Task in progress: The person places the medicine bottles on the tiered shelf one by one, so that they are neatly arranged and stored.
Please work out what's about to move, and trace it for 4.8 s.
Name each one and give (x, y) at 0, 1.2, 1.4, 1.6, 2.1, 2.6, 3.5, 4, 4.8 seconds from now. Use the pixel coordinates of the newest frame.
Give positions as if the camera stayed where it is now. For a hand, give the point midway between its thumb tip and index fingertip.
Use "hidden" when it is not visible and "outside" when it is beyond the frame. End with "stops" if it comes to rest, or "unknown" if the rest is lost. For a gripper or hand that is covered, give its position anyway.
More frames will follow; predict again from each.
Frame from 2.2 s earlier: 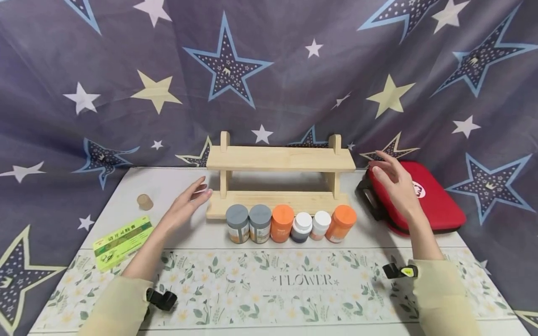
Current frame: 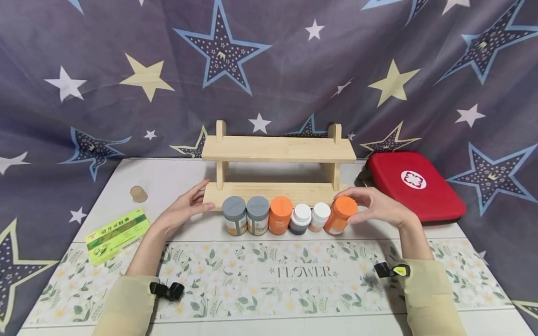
large orange bottle with white label: (340, 215) (346, 167) (337, 154) (327, 143) (290, 120) (263, 113) (238, 121) (236, 127) (237, 127)
right hand: (335, 210) (342, 156) (335, 140) (323, 129) (284, 105) (255, 99) (228, 108) (227, 116) (228, 115)

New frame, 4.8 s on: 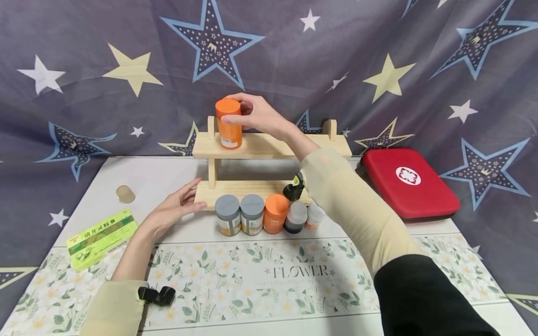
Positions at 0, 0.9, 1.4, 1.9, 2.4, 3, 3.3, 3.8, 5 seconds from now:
small white bottle with peach label: (314, 217) (314, 217) (314, 217) (314, 217) (314, 217) (315, 215) (315, 215) (320, 209) (305, 155)
right hand: (220, 110) (291, 131) (314, 168) (315, 190) (312, 206) (310, 212) (310, 212) (315, 205) (298, 146)

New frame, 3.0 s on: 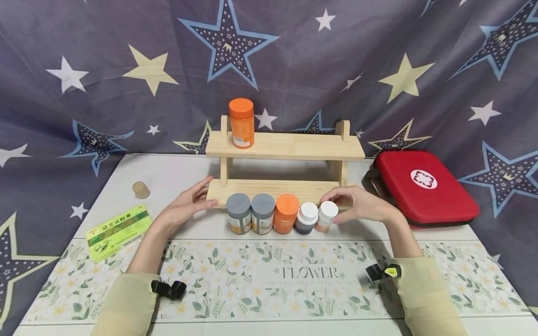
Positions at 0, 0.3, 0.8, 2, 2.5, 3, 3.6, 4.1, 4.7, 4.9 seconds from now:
small white bottle with peach label: (326, 217) (326, 216) (331, 210) (317, 155) (297, 133) (287, 131) stops
right hand: (320, 212) (321, 213) (326, 206) (311, 146) (291, 124) (281, 121) (280, 120) (280, 121) (287, 124) (298, 127)

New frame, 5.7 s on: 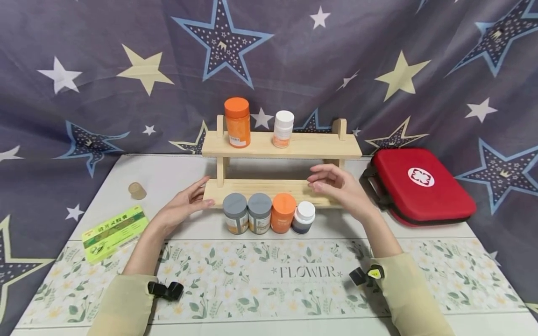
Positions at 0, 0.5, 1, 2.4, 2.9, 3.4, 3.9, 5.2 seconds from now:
white bottle with dark blue label: (303, 217) (303, 217) (303, 217) (312, 206) (322, 188) (337, 158) (340, 135) (332, 129)
right hand: (306, 178) (301, 198) (299, 210) (306, 201) (319, 183) (335, 150) (339, 127) (328, 123)

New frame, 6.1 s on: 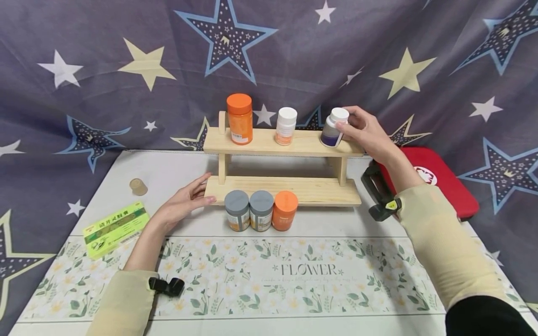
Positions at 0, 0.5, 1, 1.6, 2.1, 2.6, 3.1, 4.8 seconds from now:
shorter orange bottle: (284, 211) (284, 211) (284, 211) (284, 211) (284, 211) (284, 211) (285, 211) (325, 176)
right hand: (330, 120) (345, 115) (344, 149) (293, 176) (280, 197) (277, 208) (277, 208) (319, 168)

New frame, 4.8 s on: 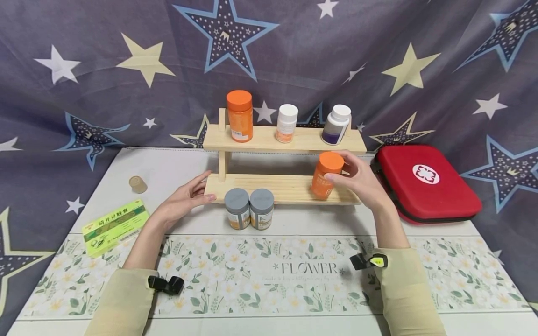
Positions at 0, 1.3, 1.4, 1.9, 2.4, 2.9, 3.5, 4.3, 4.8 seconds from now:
right hand: (320, 166) (324, 164) (324, 164) (326, 164) (326, 164) (331, 159) (337, 147) (267, 179) (253, 196)

